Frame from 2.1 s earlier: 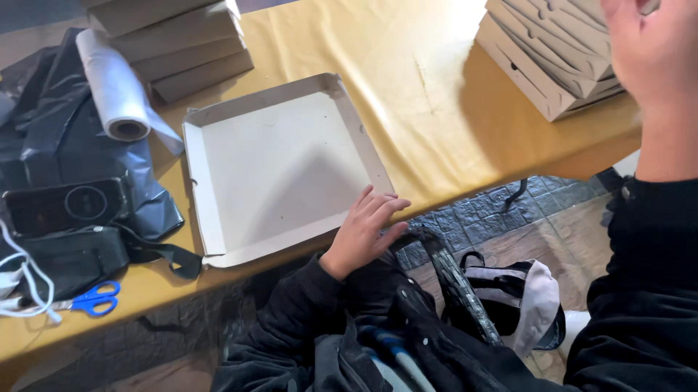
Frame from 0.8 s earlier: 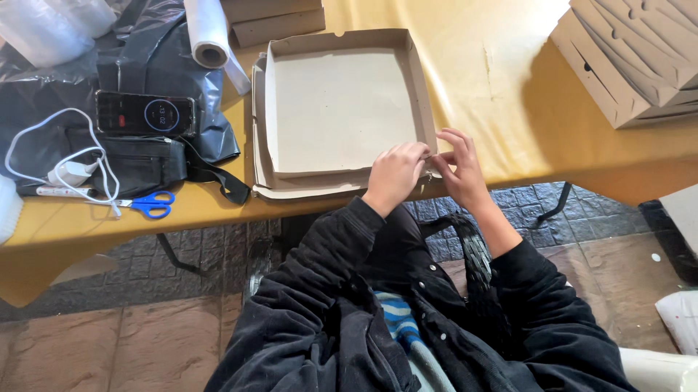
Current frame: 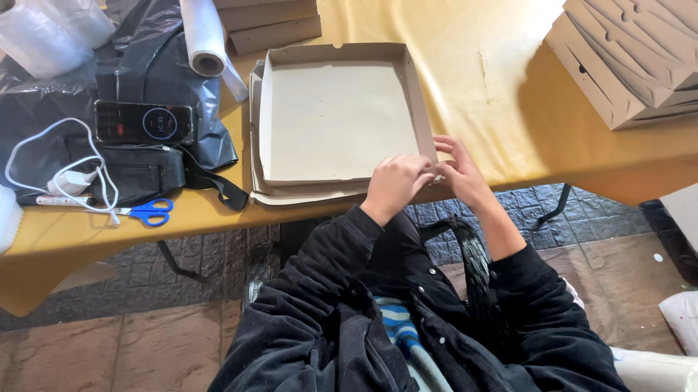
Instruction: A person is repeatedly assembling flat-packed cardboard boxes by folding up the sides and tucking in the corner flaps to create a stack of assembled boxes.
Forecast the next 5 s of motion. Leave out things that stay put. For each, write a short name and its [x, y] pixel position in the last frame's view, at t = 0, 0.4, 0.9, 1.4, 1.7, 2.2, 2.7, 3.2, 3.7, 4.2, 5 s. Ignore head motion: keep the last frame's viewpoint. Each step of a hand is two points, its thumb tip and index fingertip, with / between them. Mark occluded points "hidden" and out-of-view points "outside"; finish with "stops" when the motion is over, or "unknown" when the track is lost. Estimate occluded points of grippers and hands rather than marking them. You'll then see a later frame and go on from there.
brown cardboard box tray: [342, 117] [341, 122] [357, 140] [352, 129] [336, 128] [338, 126] [338, 125] [338, 126] [352, 128] [342, 122] [333, 123]
left hand: [431, 176]/[429, 166] [432, 183]/[428, 174] [419, 224]/[421, 218] [302, 198]/[304, 195] [267, 189]/[272, 191] [362, 174]/[371, 166] [416, 168]/[421, 157] [421, 173]/[418, 170] [409, 199]/[403, 195] [295, 187]/[294, 182] [383, 173]/[387, 162]
right hand: [435, 167]/[435, 137] [440, 168]/[430, 146] [454, 147]/[453, 138] [439, 163]/[442, 155] [421, 170]/[420, 165] [422, 169]/[425, 152] [421, 168]/[425, 149] [440, 155]/[425, 148] [434, 153]/[434, 143] [423, 164]/[420, 154] [422, 164]/[424, 144]

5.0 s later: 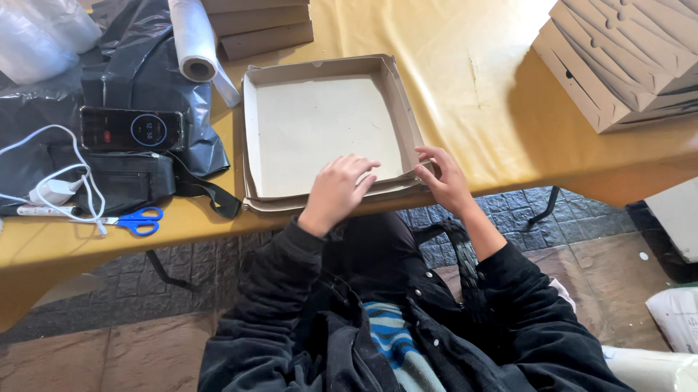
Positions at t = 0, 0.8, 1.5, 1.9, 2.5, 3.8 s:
brown cardboard box tray: [325, 128] [330, 129] [337, 138] [329, 128] [328, 131] [334, 125]
left hand: [375, 178]/[379, 167] [410, 176]/[408, 172] [380, 210]/[375, 205] [280, 197]/[280, 194] [352, 177]/[355, 168] [319, 190]/[310, 172]
right hand: [414, 169]/[416, 149] [422, 163]/[413, 154] [429, 152]/[425, 143] [428, 160]/[422, 156] [414, 167]/[415, 152] [414, 157]/[408, 141]

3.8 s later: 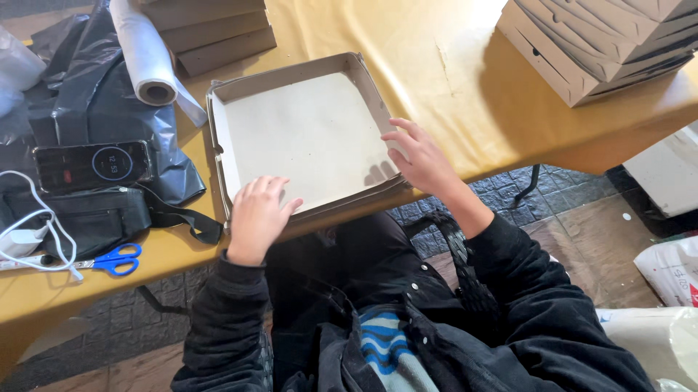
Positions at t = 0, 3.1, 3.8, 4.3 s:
brown cardboard box tray: [302, 136] [318, 148] stops
brown cardboard box tray: hidden hidden [348, 64] [301, 134]
left hand: [300, 201]/[288, 183] [441, 158]/[439, 131] [293, 166]/[274, 138] [267, 211]/[264, 207]

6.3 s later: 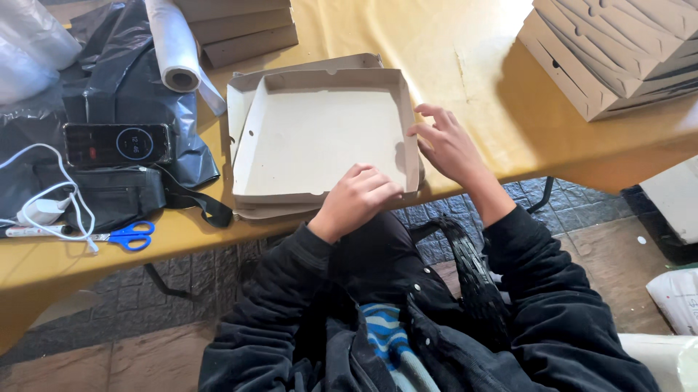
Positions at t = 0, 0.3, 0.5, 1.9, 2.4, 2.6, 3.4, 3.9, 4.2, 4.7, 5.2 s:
left hand: [401, 193]/[398, 189] [353, 212]/[349, 207] [313, 203]/[311, 199] [398, 169]/[403, 159] [398, 166]/[405, 160] [399, 163]/[404, 158] [411, 171]/[404, 170] [414, 180]/[408, 177] [400, 214]/[390, 210] [280, 208]/[279, 205] [272, 191]/[286, 187]
right hand: [419, 141]/[411, 134] [411, 154]/[410, 149] [407, 157]/[407, 154] [409, 162]/[404, 146] [410, 158]/[404, 143] [408, 158]/[403, 142] [420, 149]/[406, 139] [411, 143]/[404, 134] [415, 147]/[412, 138] [412, 159]/[410, 153] [407, 166]/[403, 156]

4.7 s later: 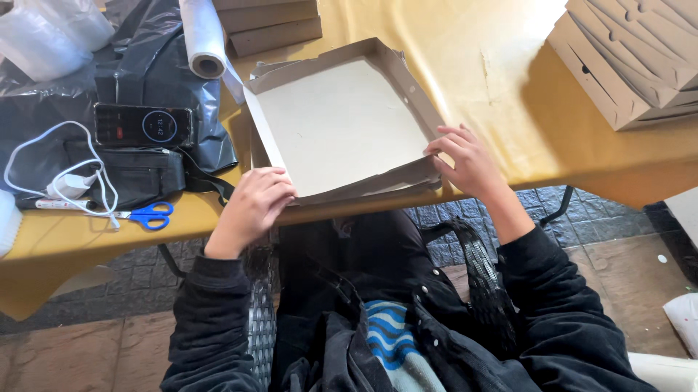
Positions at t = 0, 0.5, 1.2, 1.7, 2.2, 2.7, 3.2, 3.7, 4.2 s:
left hand: [296, 198]/[295, 195] [289, 181]/[302, 177] [419, 169]/[425, 159] [425, 171]/[420, 167] [403, 212]/[398, 206] [294, 188]/[291, 184] [273, 174]/[282, 176] [401, 177]/[406, 166] [413, 166]/[416, 159]
right hand: [430, 157]/[428, 152] [424, 164]/[421, 154] [424, 162]/[427, 145] [437, 155]/[426, 146] [434, 149]/[431, 144] [415, 162]/[411, 155] [416, 169]/[411, 161] [424, 162]/[427, 143] [423, 165]/[425, 144]

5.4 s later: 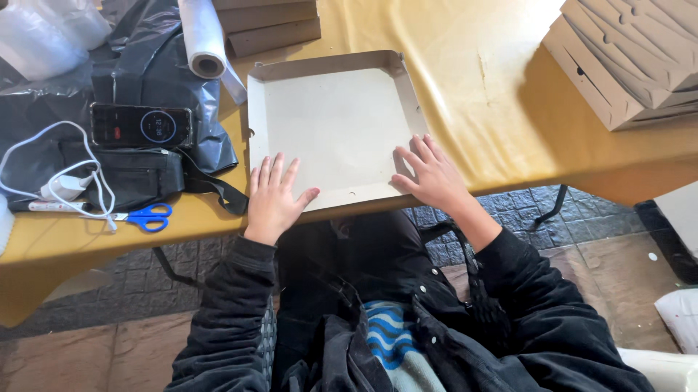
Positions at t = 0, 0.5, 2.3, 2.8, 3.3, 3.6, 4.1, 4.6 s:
brown cardboard box tray: [333, 131] [342, 131] [341, 117] stops
brown cardboard box tray: hidden hidden hidden hidden hidden outside [364, 110] [345, 122]
left hand: [319, 189]/[296, 161] [325, 188]/[306, 163] [559, 156]/[563, 142] [556, 163]/[559, 146] [500, 144]/[502, 124] [418, 145]/[417, 122] [372, 198]/[373, 175] [402, 185]/[403, 171]

